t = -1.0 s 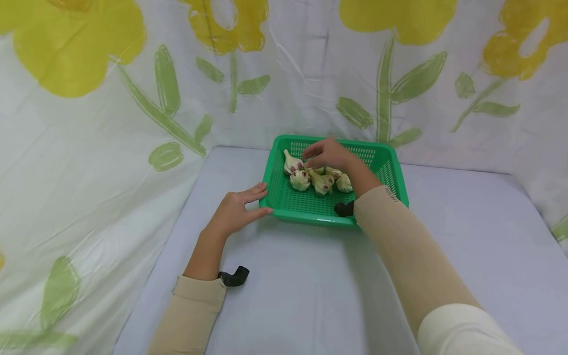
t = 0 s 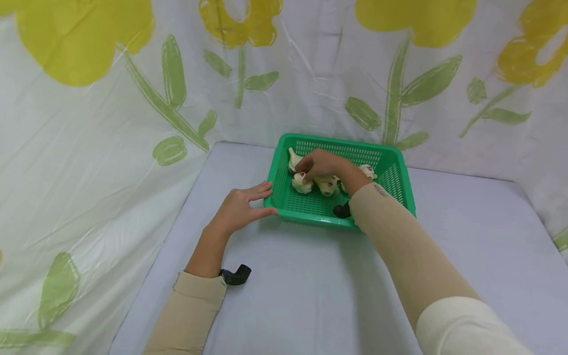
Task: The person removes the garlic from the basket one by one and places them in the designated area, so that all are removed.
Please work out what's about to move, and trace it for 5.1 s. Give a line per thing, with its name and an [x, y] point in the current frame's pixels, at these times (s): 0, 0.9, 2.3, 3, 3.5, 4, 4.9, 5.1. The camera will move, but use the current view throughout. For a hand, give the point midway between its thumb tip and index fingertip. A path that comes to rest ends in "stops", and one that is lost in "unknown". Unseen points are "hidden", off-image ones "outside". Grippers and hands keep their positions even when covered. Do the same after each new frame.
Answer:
white garlic bulb: [303, 183] [302, 186] [301, 171] [312, 152] [333, 138] [370, 127] [442, 135] [449, 144]
right hand: [295, 176] [297, 185] [298, 170] [309, 150] [331, 137] [368, 126] [440, 134] [447, 143]

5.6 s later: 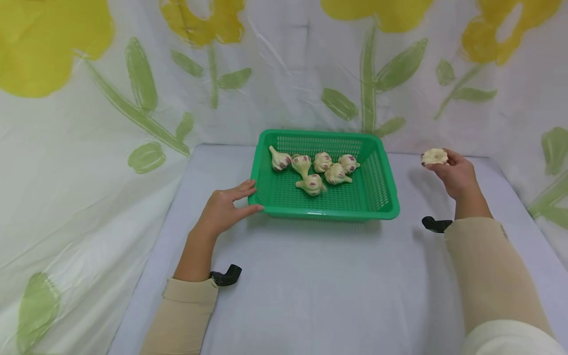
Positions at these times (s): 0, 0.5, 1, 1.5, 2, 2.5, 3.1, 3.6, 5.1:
white garlic bulb: [434, 157] [438, 169] [438, 169] [436, 172] stops
right hand: [430, 155] [432, 166] [435, 167] [433, 172] [431, 171] [431, 171] [434, 171] [433, 171] [440, 123]

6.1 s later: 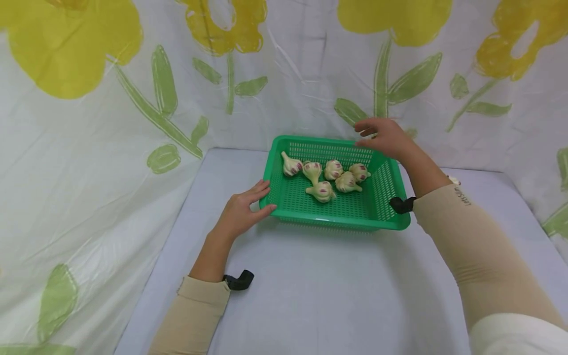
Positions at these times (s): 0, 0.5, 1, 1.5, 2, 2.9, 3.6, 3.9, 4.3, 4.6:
right hand: [351, 136] [326, 150] [308, 157] [304, 163] [304, 166] stops

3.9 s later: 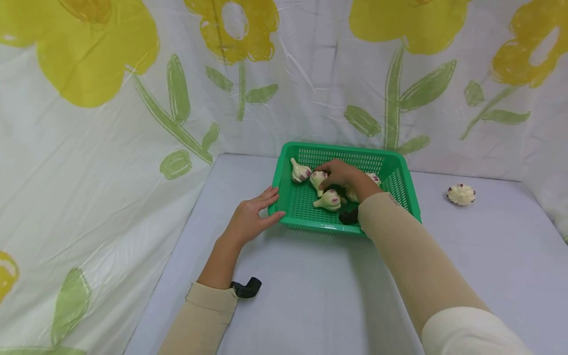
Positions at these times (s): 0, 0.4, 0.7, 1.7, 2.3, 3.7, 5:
white garlic bulb: [319, 179] [319, 179] [319, 177] [321, 165] [331, 152] [427, 143] hidden
right hand: [313, 180] [312, 179] [312, 176] [316, 163] [325, 150] [420, 143] unknown

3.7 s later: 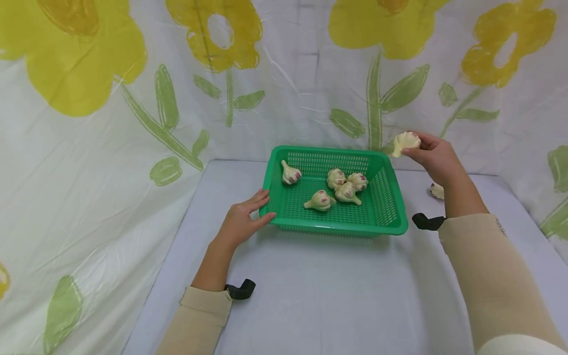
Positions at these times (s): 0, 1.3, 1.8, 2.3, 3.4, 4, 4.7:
white garlic bulb: [406, 142] hidden hidden [467, 200] [464, 199] stops

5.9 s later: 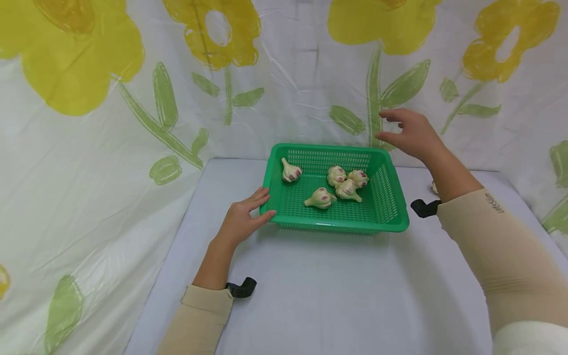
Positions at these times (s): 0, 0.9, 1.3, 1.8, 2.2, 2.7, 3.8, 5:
white garlic bulb: [337, 176] [337, 176] [337, 176] [335, 177] [334, 177] [334, 178] [333, 178] [340, 156]
right hand: [373, 124] [334, 152] [331, 162] [329, 167] [328, 173] [328, 178] [327, 177] [334, 153]

